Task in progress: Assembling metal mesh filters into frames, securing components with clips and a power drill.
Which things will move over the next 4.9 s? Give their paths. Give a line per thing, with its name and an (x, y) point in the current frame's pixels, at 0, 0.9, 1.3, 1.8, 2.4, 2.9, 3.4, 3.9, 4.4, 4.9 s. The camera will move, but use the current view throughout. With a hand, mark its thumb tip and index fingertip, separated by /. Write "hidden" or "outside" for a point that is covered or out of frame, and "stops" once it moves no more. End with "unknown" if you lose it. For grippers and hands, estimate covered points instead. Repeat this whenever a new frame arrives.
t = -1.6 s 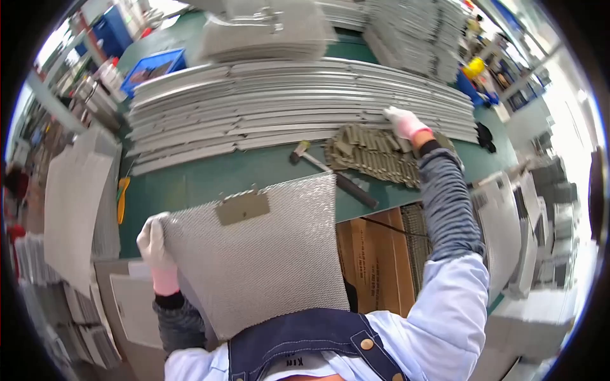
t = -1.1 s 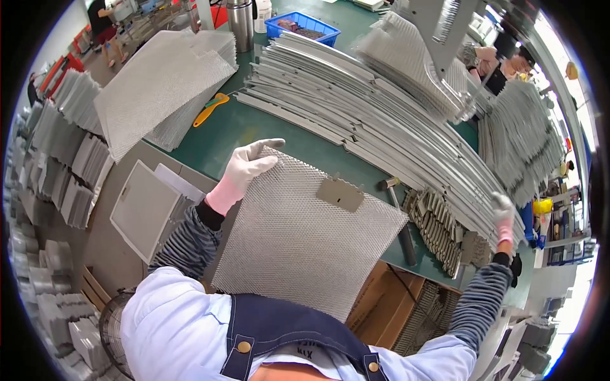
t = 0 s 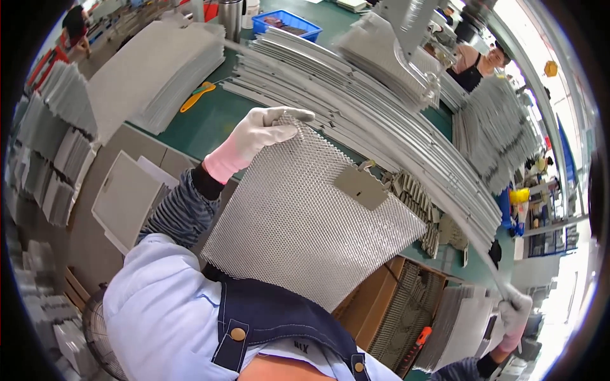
metal mesh filter panel with latch plate: (307, 217) (290, 229) (258, 223) (259, 213) (287, 233) (291, 247) (277, 231) (282, 220) (291, 218) (300, 227)
aluminium frame strip: (391, 143) (214, 68) (192, 124) (215, 135) (221, 150) (216, 159) (226, 124) (266, 114) (240, 169) (253, 158)
left hand: (292, 130)/(308, 118) (259, 148)/(280, 110) (241, 140)/(259, 124) (196, 134)/(221, 119) (176, 137)/(189, 130) (167, 143)/(168, 132) (225, 156)/(226, 146) (267, 136)/(264, 135) (212, 251)/(221, 238) (232, 191)/(243, 194)
right hand: (502, 301)/(502, 286) (388, 132)/(374, 135) (313, 148)/(311, 143) (385, 200)/(379, 185) (413, 234)/(410, 225) (406, 263)/(404, 237) (342, 191)/(335, 162) (364, 175)/(367, 150) (331, 160)/(327, 151) (386, 206)/(384, 211)

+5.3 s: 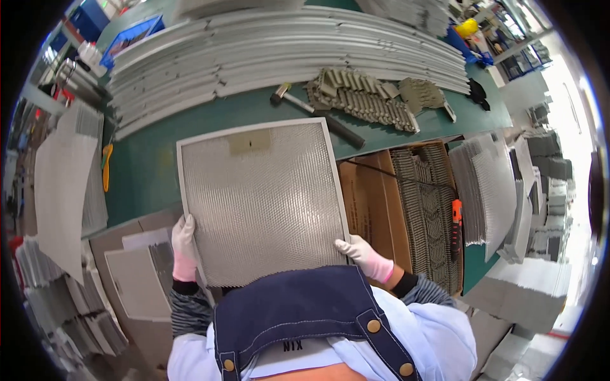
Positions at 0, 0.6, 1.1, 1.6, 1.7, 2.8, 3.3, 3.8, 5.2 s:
metal mesh filter panel with latch plate: (262, 205) (176, 138) (187, 116) (184, 104) (187, 107) (248, 196) (274, 208) (270, 199) (274, 45)
aluminium frame strip: (182, 181) (98, 171) (105, 144) (104, 146) (107, 145) (192, 120) (196, 157) (191, 153) (105, 149)
left hand: (191, 215)/(202, 211) (132, 228)/(139, 213) (134, 207)/(141, 190) (144, 201)/(153, 191) (146, 201)/(156, 192) (157, 207)/(161, 191) (189, 192)/(184, 163) (197, 171)/(206, 158) (64, 92)/(65, 66)
right hand: (335, 240)/(325, 242) (288, 161)/(280, 162) (290, 131)/(295, 119) (294, 118)/(290, 94) (296, 118)/(296, 97) (281, 159)/(248, 145) (209, 160)/(220, 153) (207, 148)/(225, 144) (419, 88)/(419, 55)

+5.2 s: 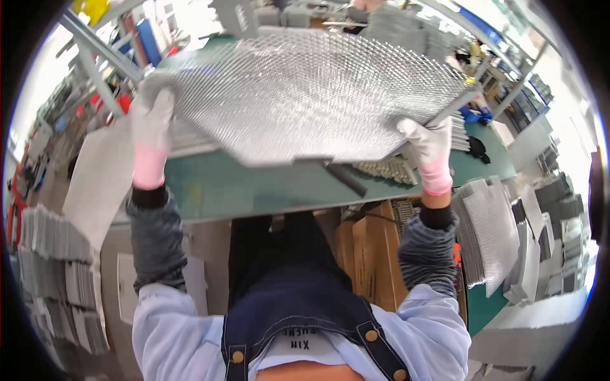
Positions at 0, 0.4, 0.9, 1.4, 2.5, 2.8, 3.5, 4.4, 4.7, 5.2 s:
metal mesh filter panel with latch plate: (305, 100) (253, 136) (226, 223) (226, 221) (258, 207) (268, 206) (275, 209) (270, 215) (271, 216) (279, 206)
aluminium frame strip: (195, 131) (170, 186) (169, 254) (176, 259) (180, 230) (190, 237) (198, 232) (199, 244) (200, 246) (220, 204)
left hand: (168, 87)/(168, 71) (136, 138)/(146, 134) (156, 187)/(151, 143) (166, 202)/(176, 177) (258, 171)/(286, 149) (264, 166)/(270, 156) (292, 168)/(285, 167) (287, 158)/(278, 164) (291, 165)/(279, 165) (223, 256)/(219, 253)
right hand: (388, 126)/(390, 106) (320, 135)/(316, 128) (323, 151)/(316, 143) (297, 113)/(289, 97) (331, 124)/(309, 133) (330, 121)/(308, 122) (347, 155)/(359, 132) (331, 147)/(330, 139) (320, 157)/(331, 144) (368, 146)/(355, 140)

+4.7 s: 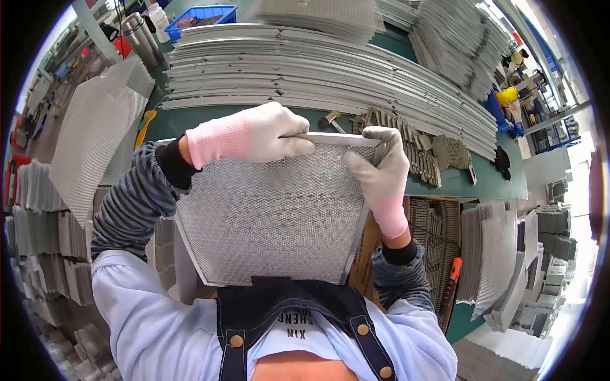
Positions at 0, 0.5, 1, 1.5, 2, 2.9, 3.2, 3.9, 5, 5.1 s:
metal mesh filter panel with latch plate: (274, 211) (285, 187) (273, 192) (261, 217) (260, 210) (265, 211) (260, 212) (259, 213) (226, 108) (222, 107)
aluminium frame strip: (187, 243) (216, 176) (273, 279) (275, 146) (256, 147) (249, 145) (243, 147) (244, 148) (249, 39) (257, 42)
left hand: (309, 151)/(294, 146) (215, 233)/(211, 227) (216, 241)/(223, 247) (253, 139)/(255, 129) (155, 115)/(149, 115) (291, 159)/(307, 146) (289, 161)/(303, 147) (281, 165)/(295, 149) (223, 29)/(218, 15) (240, 38)/(229, 23)
right hand: (348, 148)/(365, 133) (402, 137)/(389, 127) (368, 103)/(364, 105) (315, 145)/(315, 137) (321, 142)/(321, 134) (310, 150)/(310, 135) (307, 153)/(308, 139) (304, 153)/(305, 139) (403, 46)/(393, 28) (371, 64)/(349, 43)

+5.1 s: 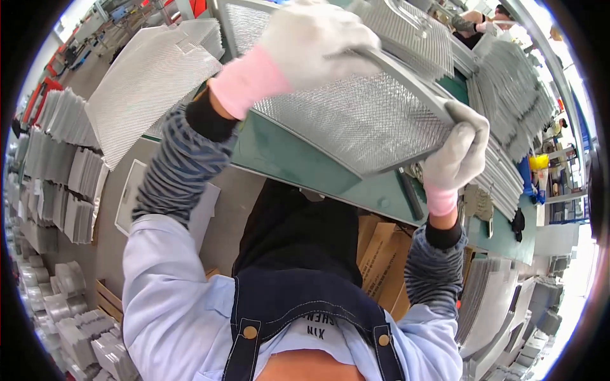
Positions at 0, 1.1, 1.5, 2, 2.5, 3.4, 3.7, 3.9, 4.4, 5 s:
metal mesh filter panel with latch plate: (338, 107) (303, 54) (297, 53) (300, 54) (298, 53) (304, 52) (307, 52) (307, 55) (307, 50) (304, 48)
aluminium frame strip: (391, 65) (316, 5) (314, 5) (317, 8) (318, 7) (316, 8) (322, 6) (320, 8) (318, 3) outside
small mallet with black handle: (408, 189) (504, 54) (465, 73) (516, 42) (471, 75) (398, 186) stops
left hand: (381, 55)/(376, 37) (412, 80)/(400, 51) (414, 81)/(398, 53) (423, 74)/(411, 53) (416, 72)/(408, 51) (418, 74)/(410, 54) (423, 74)/(419, 51) (421, 77)/(416, 59) (432, 81)/(419, 65) (432, 88)/(419, 67)
right hand: (468, 123)/(458, 99) (486, 52)/(475, 38) (446, 68)/(433, 49) (500, 38)/(490, 23) (452, 72)/(439, 58) unknown

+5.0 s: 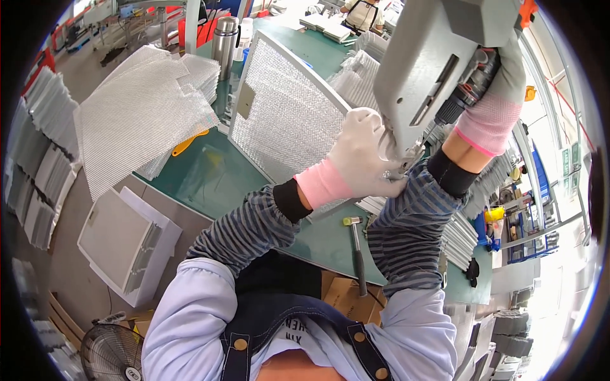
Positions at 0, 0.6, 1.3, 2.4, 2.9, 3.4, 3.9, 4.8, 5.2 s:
metal mesh filter panel with latch plate: (291, 119) (292, 118) (296, 123) (278, 260) (281, 247) (305, 252) (302, 257) stops
aluminium frame strip: (310, 74) (312, 75) (316, 76) (220, 239) (205, 260) (241, 221) stops
power drill with grey screw feeder: (448, 67) (500, 123) (495, 132) (402, 142) (438, 118) (409, 168) (365, 178) (359, 175) (355, 184)
left hand: (402, 180)/(394, 162) (399, 186)/(389, 170) (402, 189)/(391, 170) (203, 273)/(211, 270) (303, 189)/(289, 177) (314, 236)/(311, 228) (319, 240)/(324, 224) stops
right hand: (509, 39)/(490, 19) (512, 47)/(499, 27) (523, 53)/(507, 38) (517, 132)/(506, 123) (492, 81)/(489, 73) (476, 88)/(465, 81) (417, 132)/(405, 128) (410, 133)/(404, 122) (403, 183)/(411, 155)

